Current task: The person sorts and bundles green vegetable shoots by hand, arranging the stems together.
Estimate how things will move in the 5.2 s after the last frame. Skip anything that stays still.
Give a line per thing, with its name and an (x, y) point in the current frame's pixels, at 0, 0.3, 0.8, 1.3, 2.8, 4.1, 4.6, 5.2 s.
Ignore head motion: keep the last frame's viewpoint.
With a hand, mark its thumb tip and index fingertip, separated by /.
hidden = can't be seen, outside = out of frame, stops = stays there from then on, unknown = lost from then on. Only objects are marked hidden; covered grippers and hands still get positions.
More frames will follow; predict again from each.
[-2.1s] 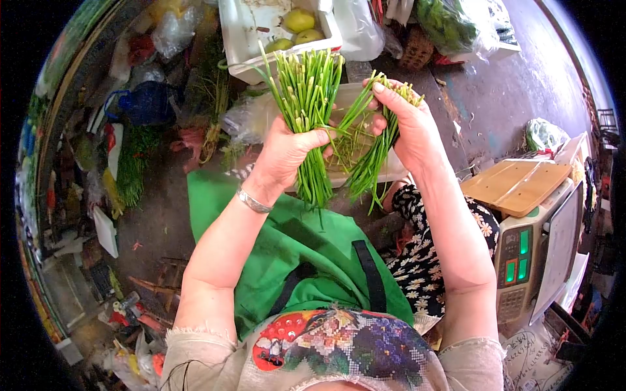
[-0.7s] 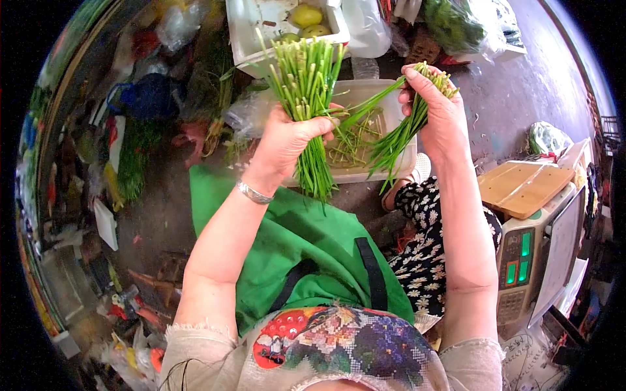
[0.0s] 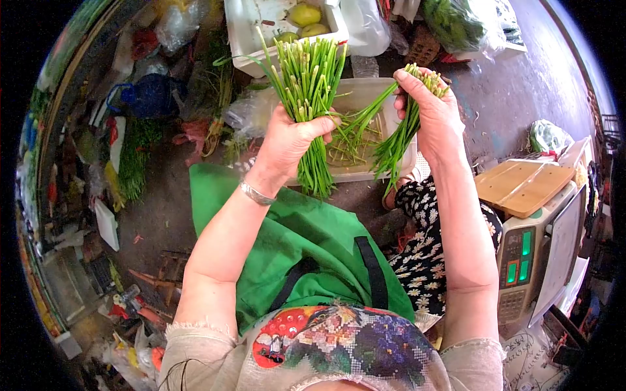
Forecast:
large bunch of green shoots: (309, 111) (304, 110) (322, 114) (323, 116) (331, 126) (329, 126) (312, 115) (312, 114)
small bunch of green shoots: (407, 121) (407, 120) (398, 129) (393, 131) (395, 136) (395, 139) (416, 129) (400, 134)
left hand: (333, 123)/(330, 95) (326, 120)/(325, 95) (347, 132)/(347, 106) (345, 132)/(344, 111) (348, 145)/(362, 115) (346, 144)/(358, 116) (328, 120)/(333, 99) (328, 118)/(332, 97)
right hand: (401, 73)/(405, 75) (405, 73)/(408, 77) (389, 78)/(397, 85) (382, 85)/(387, 90) (382, 87)/(382, 86) (376, 92)/(377, 94) (411, 71)/(418, 80) (385, 87)/(382, 86)

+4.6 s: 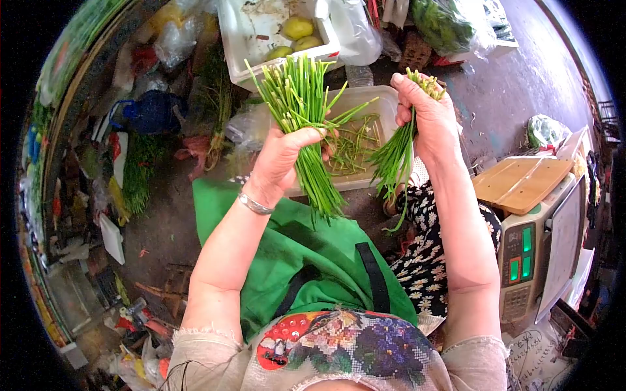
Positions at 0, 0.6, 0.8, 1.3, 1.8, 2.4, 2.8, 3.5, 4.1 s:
small bunch of green shoots: (405, 135) (391, 140) (393, 138) (384, 142) (393, 128) (384, 144) (394, 132) (406, 130) (395, 134)
left hand: (321, 131)/(325, 111) (320, 130)/(324, 109) (321, 132)/(324, 113) (321, 130)/(324, 111) (325, 134)/(330, 113) (331, 144)/(337, 122) (327, 139)/(330, 117) stops
right hand: (397, 79)/(404, 87) (372, 97)/(370, 95) (374, 94)/(375, 93) (366, 97)/(362, 97) (402, 73)/(397, 84) (363, 104)/(363, 103) (397, 80)/(392, 82) (429, 70)/(418, 73) (390, 80)/(391, 85)

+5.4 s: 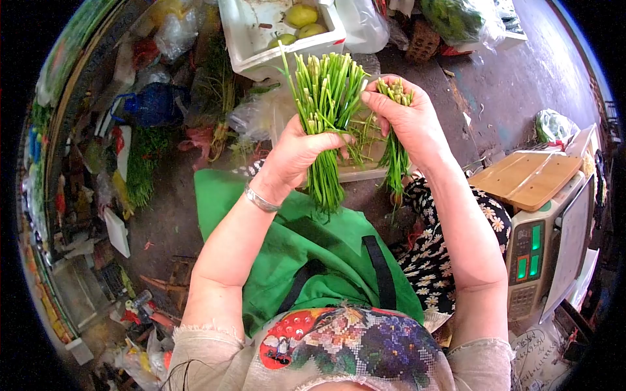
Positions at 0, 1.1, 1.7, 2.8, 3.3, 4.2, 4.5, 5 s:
small bunch of green shoots: (395, 135) (393, 135) (400, 125) (401, 124) (401, 125) (399, 126) stops
left hand: (344, 141)/(348, 117) (347, 144)/(348, 119) (337, 128)/(335, 109) (345, 138)/(342, 116) (346, 139)/(343, 117) (345, 144)/(342, 120) stops
right hand: (364, 95)/(366, 93) (367, 91)/(366, 95) (382, 80)/(383, 88) (383, 76)/(386, 81) (383, 77)/(386, 83) (381, 78)/(383, 84) (379, 79)/(380, 85) (378, 81)/(382, 91)

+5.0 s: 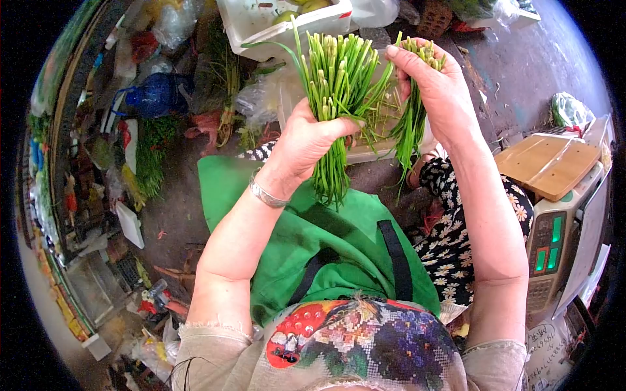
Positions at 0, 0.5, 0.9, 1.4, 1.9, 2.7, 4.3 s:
small bunch of green shoots: (415, 105) (412, 106) (407, 108) (401, 114) (399, 116) (398, 116) hidden
right hand: (392, 51)/(396, 63) (389, 53)/(391, 64) (379, 63)/(381, 66) (374, 72)/(370, 73) (372, 76)/(366, 77) (370, 77)/(366, 78) unknown

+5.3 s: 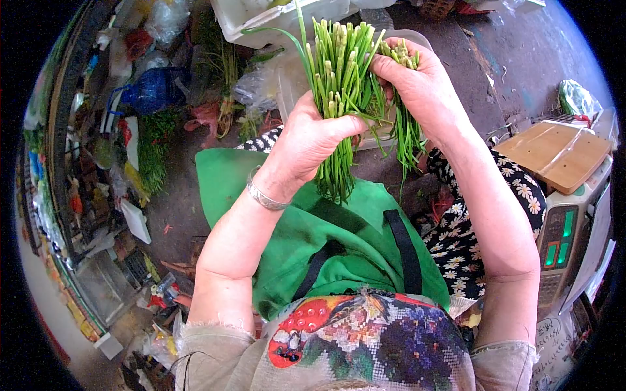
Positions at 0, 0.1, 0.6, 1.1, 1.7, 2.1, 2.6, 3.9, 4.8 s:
left hand: (369, 122)/(365, 86) (369, 122)/(364, 86) (367, 122)/(365, 89) (368, 121)/(366, 88) (369, 122)/(366, 92) (369, 123)/(367, 94) (364, 126)/(367, 96) stops

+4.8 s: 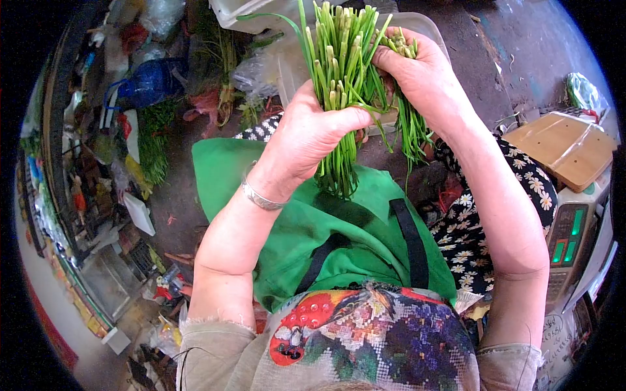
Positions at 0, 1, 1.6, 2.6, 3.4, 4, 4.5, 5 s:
large bunch of green shoots: (339, 93) (339, 92) (340, 93) (313, 69) (315, 65) (305, 64) (332, 68) (312, 69)
small bunch of green shoots: (406, 94) (406, 93) (406, 94) (441, 62) (449, 82) (507, 52) (428, 90) (467, 64)
left hand: (368, 114)/(371, 83) (367, 114)/(370, 82) (369, 115)/(369, 84) (325, 85)/(319, 59) (326, 76)/(335, 51) (317, 74)/(316, 56) (341, 94)/(347, 70) (326, 86)/(327, 60)
right hand: (370, 51)/(364, 49) (370, 49)/(363, 46) (370, 50)/(362, 47) outside (421, 6)/(420, 4) outside (395, 19)/(402, 22) outside

